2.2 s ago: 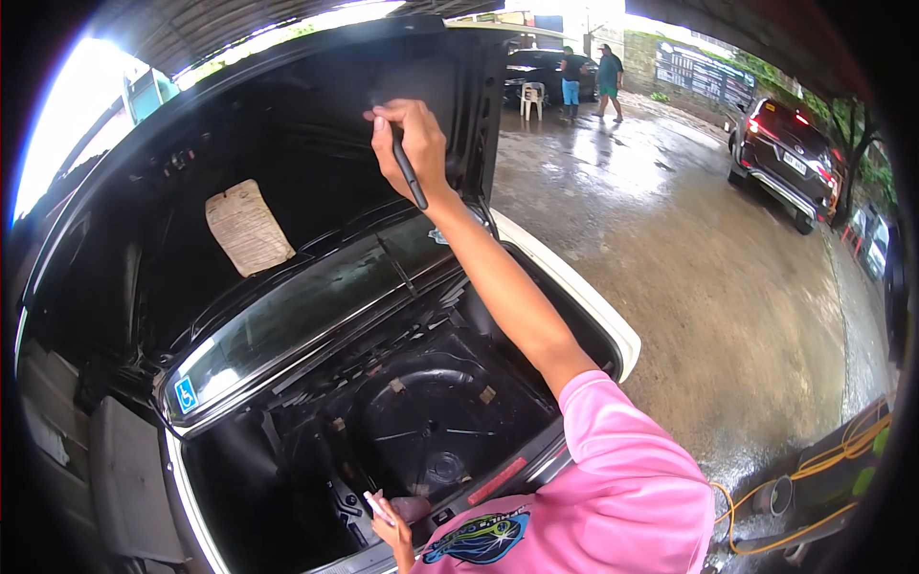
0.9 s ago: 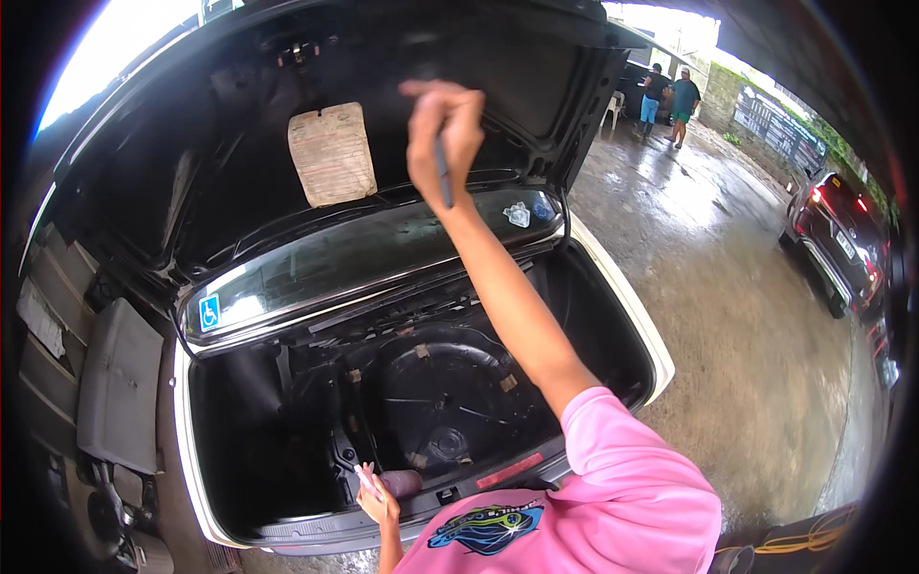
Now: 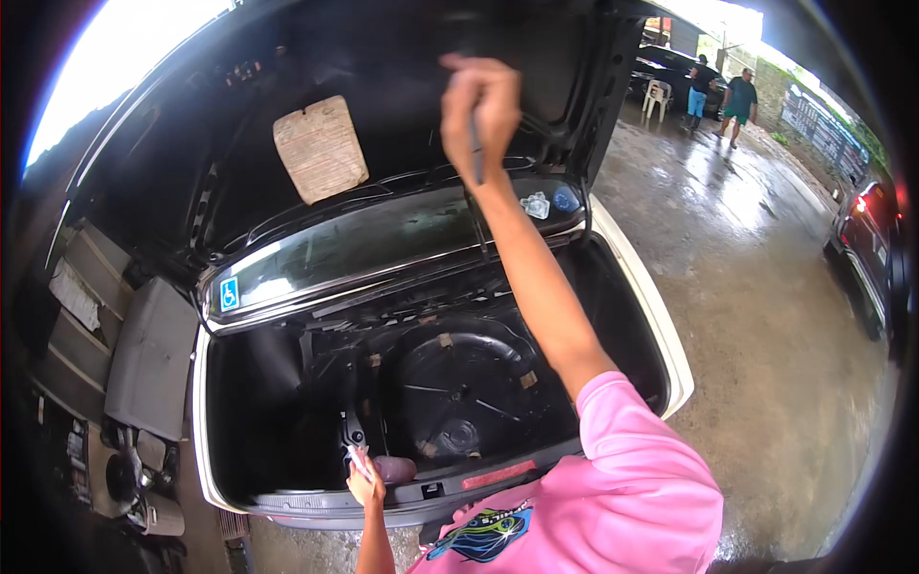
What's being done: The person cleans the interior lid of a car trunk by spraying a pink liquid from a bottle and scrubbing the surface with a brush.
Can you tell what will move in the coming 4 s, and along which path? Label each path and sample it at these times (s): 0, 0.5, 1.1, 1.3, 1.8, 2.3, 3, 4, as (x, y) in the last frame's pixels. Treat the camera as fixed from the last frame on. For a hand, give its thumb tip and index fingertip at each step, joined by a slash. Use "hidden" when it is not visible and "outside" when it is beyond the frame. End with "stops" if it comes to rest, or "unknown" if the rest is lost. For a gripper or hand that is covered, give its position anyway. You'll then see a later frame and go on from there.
black detailing brush: (472, 121) (561, 103) (556, 97) (578, 98) (505, 105) (502, 104) (478, 120) (435, 113)
right hand: (477, 69)/(482, 70) (534, 58)/(539, 66) (544, 51)/(547, 54) (547, 50)/(552, 55) (460, 57)/(466, 61) (473, 65)/(472, 68) (498, 58)/(508, 61) (453, 57)/(456, 64)

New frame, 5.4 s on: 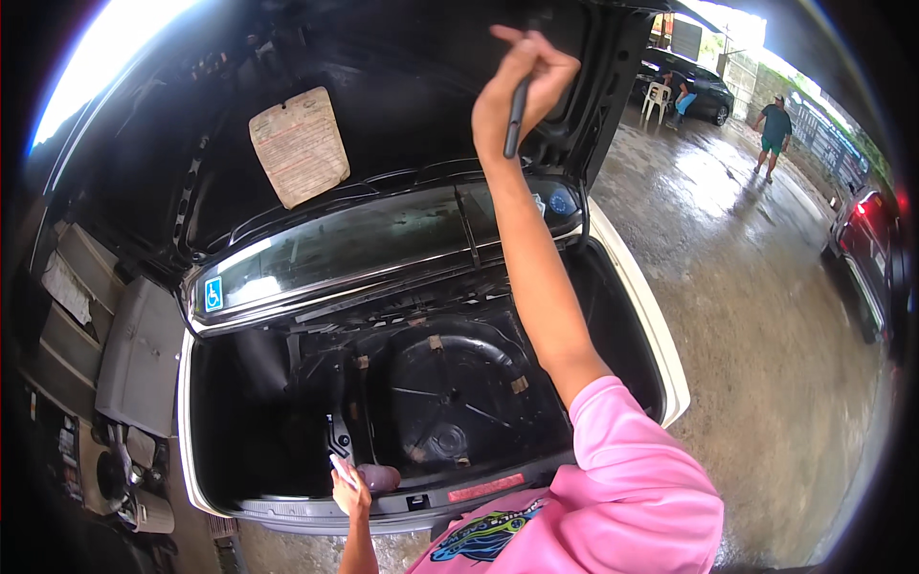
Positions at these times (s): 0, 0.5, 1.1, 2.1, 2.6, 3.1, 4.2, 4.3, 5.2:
black detailing brush: (521, 93) (508, 99) (472, 96) (568, 93) (583, 85) (492, 92) (506, 100) (601, 91) (540, 93)
right hand: (495, 36)/(498, 40) (490, 40)/(497, 42) (432, 39)/(440, 43) (553, 38)/(552, 37) (556, 29)/(554, 36) (450, 33)/(457, 37) (511, 42)/(522, 45) (549, 41)/(557, 45) (502, 33)/(512, 35)

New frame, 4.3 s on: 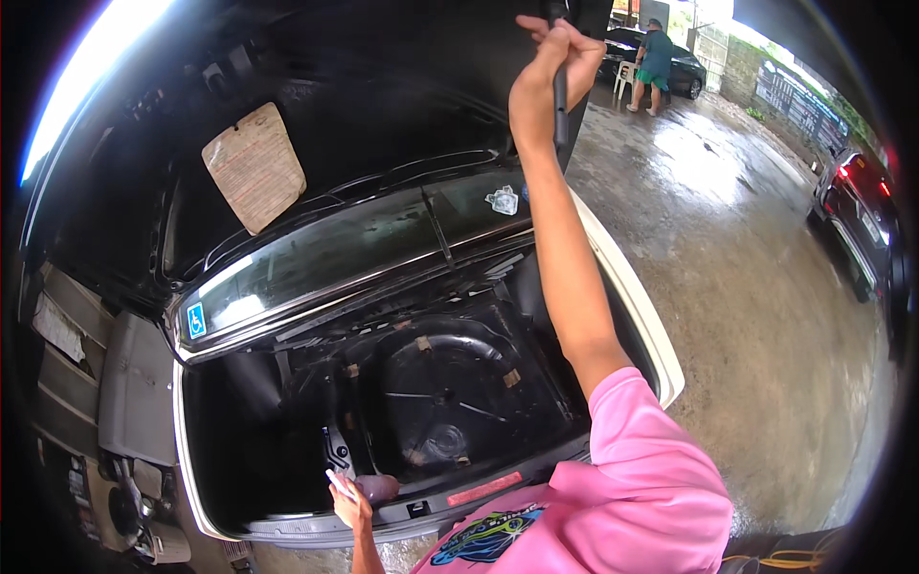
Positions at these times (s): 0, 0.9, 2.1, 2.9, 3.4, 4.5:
black detailing brush: (559, 75) (491, 85) (334, 136) (640, 78) (600, 72) (536, 60)
right hand: (496, 27)/(506, 31) (442, 25)/(455, 27) (308, 75)/(320, 77) (631, 33)/(622, 32) (622, 28)/(616, 34) (537, 0)/(512, 14)

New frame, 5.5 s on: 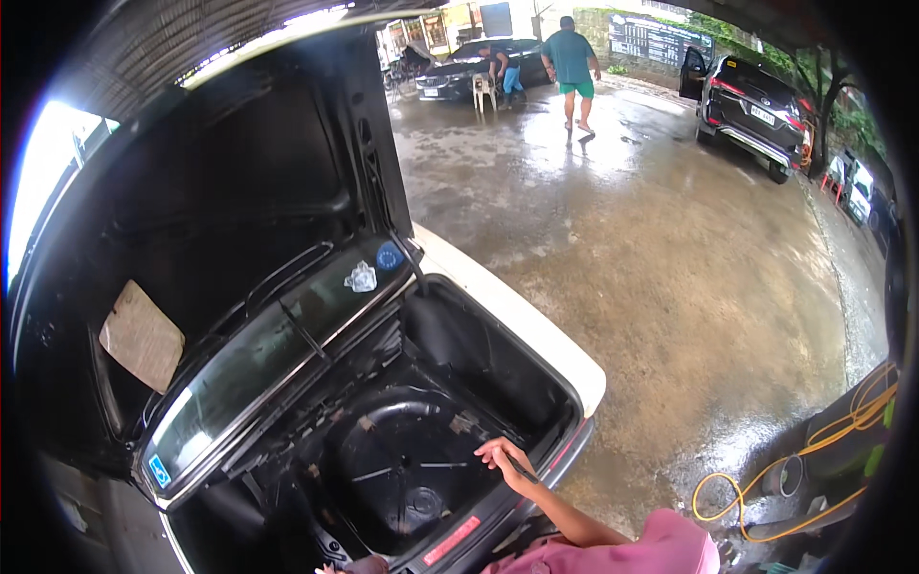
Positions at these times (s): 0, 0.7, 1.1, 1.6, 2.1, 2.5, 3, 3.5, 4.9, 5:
black detailing brush: (514, 462) (415, 506) (413, 512) (465, 430) (461, 447) (334, 113) (194, 206) (144, 238) (215, 217) (174, 255)
pink spray bottle: (359, 567) (289, 504) (159, 350) (194, 256) (285, 221) (310, 495) (358, 548) (371, 548) (371, 542) (316, 532)
left hand: (344, 570)/(317, 568) (250, 482)/(247, 447) (119, 311)/(118, 300) (161, 182)/(141, 155) (276, 135)/(252, 99) (275, 455)/(278, 447) (318, 517)/(329, 513) (336, 518)/(344, 514) (343, 514)/(350, 513) (275, 498)/(284, 493)
right hand: (492, 447)/(480, 445) (440, 560)/(394, 485) (467, 558)/(391, 476) (456, 430)/(447, 427) (455, 445)/(451, 414) (331, 112)/(318, 130) (202, 188)/(214, 172) (133, 248)/(141, 218) (180, 188)/(176, 183) (160, 223)/(156, 216)

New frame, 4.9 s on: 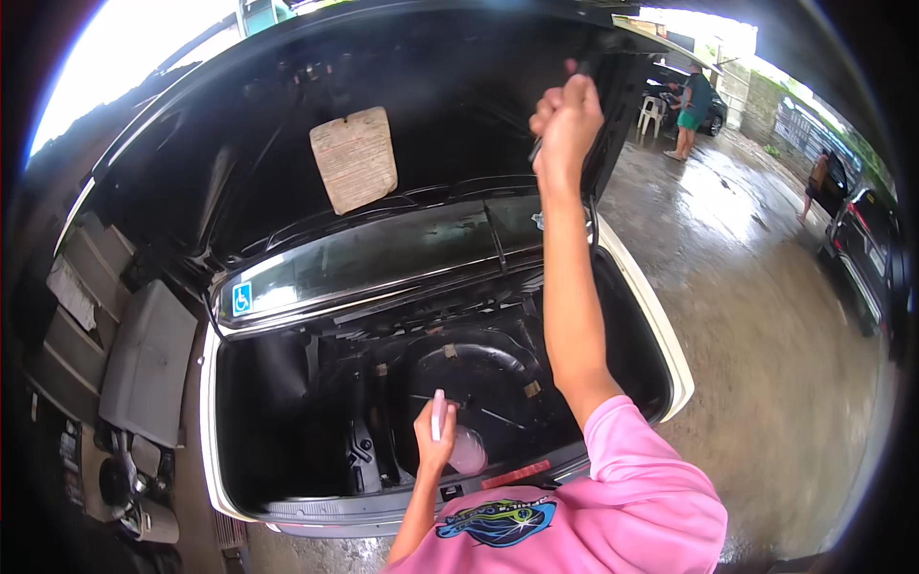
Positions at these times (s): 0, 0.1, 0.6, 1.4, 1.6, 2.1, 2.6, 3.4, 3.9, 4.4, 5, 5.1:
black detailing brush: (560, 109) (502, 109) (408, 99) (381, 79) (380, 76) (397, 120) (454, 131) (303, 128) (268, 143) (260, 144) (266, 125) (263, 121)
pink spray bottle: (459, 443) (440, 405) (337, 196) (340, 211) (339, 228) (339, 251) (352, 282) (294, 237) (275, 241) (259, 255) stops
left hand: (452, 405)/(454, 409) (424, 357)/(427, 359) (320, 101)/(322, 123) (318, 113)/(322, 122) (315, 127)/(317, 130) (320, 154)/(317, 139) (323, 188)/(325, 169) (254, 136)/(286, 108) (233, 145)/(265, 115) (214, 161)/(250, 133) (215, 164)/(255, 141) (218, 162)/(259, 139)
right hand: (548, 71)/(532, 65) (514, 80)/(496, 73) (411, 110)/(409, 96) (392, 81)/(393, 64) (392, 82)/(411, 100) (397, 124)/(394, 99) (448, 122)/(407, 116) (253, 103)/(302, 115) (233, 114)/(268, 124) (224, 122)/(255, 123) (219, 107)/(262, 123) (221, 98)/(266, 115)

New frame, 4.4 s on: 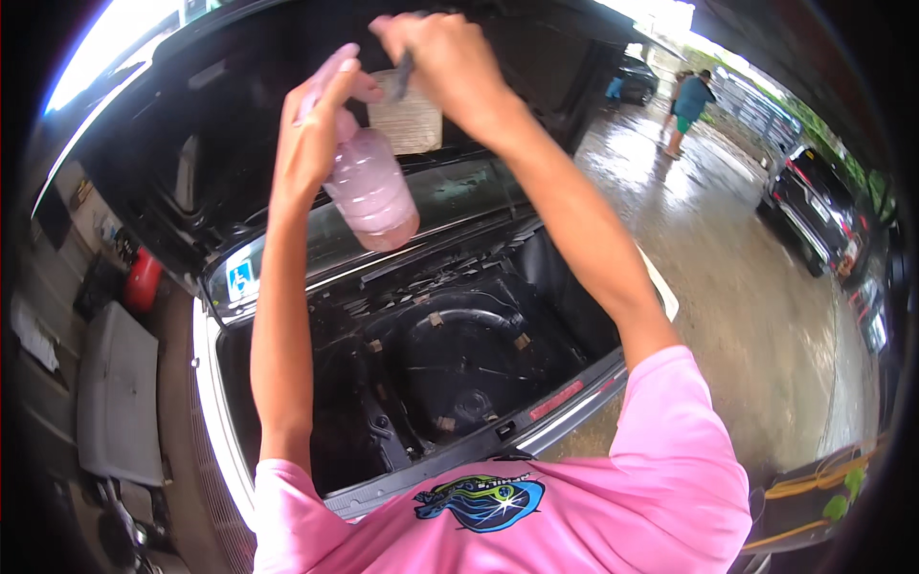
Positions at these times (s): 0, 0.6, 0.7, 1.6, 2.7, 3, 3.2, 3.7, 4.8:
black detailing brush: (408, 57) (441, 40) (439, 35) (554, 29) (554, 61) (547, 73) (533, 82) (470, 82) (406, 111)
pink spray bottle: (365, 172) (366, 181) (366, 176) (384, 173) (414, 186) (426, 173) (429, 166) (410, 154) (356, 193)
left hand: (353, 61)/(361, 54) (350, 64)/(363, 63) (355, 64)/(367, 63) (385, 56)/(400, 61) (419, 71)/(435, 91) (439, 68)/(435, 58) (431, 65)/(428, 59) (401, 54)/(402, 45) (330, 81)/(339, 68)
right hand: (379, 26)/(399, 39) (402, 8)/(423, 39) (408, 0)/(432, 33) outside/(510, 29) (525, 24)/(511, 49) (533, 37)/(503, 53) (515, 44)/(491, 63) (443, 36)/(446, 55) (375, 73)/(394, 86)

